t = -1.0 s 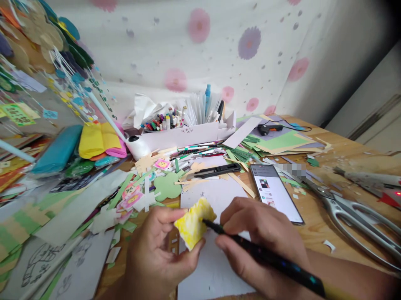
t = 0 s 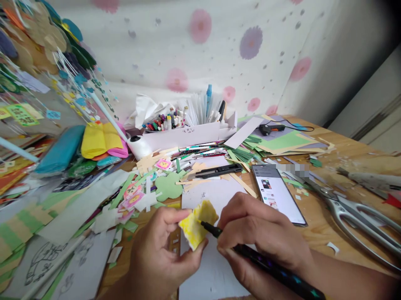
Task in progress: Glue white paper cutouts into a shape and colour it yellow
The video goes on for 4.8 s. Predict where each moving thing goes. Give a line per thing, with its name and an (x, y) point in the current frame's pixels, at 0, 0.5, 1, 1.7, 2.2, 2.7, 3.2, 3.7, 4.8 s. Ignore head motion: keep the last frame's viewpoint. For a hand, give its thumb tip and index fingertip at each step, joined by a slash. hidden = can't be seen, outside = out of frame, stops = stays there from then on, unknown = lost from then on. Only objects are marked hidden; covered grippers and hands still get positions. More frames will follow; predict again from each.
yellow-coloured paper shape: (197, 225) (195, 223) (200, 229) (206, 239) (199, 233) (204, 235) (208, 236) (212, 239) (207, 232)
black marker with yellow cap: (266, 262) (292, 254) (255, 196) (251, 183) (255, 182) (264, 184) (253, 180) (251, 184) (261, 185)
left hand: (196, 239)/(190, 217) (197, 233)/(186, 215) (200, 241)/(193, 220) (208, 253)/(195, 227) (201, 256)/(187, 219) unknown
right hand: (230, 248)/(220, 257) (235, 228)/(234, 250) (225, 202)/(235, 208) (233, 180)/(242, 198) (237, 190)/(237, 195) (240, 196)/(239, 193) (234, 188)/(237, 194) (229, 191)/(236, 197) (228, 202)/(239, 208)

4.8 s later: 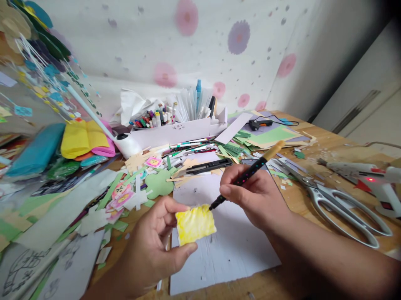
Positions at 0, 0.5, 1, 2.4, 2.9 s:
yellow-coloured paper shape: (195, 225) (196, 221) (194, 219) (186, 223) (187, 230)
black marker with yellow cap: (245, 177) (246, 184) (253, 175) (254, 176) (253, 173)
left hand: (196, 241)/(187, 217) (198, 235)/(188, 213) (197, 232)/(186, 211) (182, 240)/(174, 210) (182, 252)/(175, 216)
right hand: (214, 195)/(224, 200) (209, 204)/(219, 208) (219, 190)/(229, 198) (225, 190)/(234, 195) (226, 187)/(234, 193)

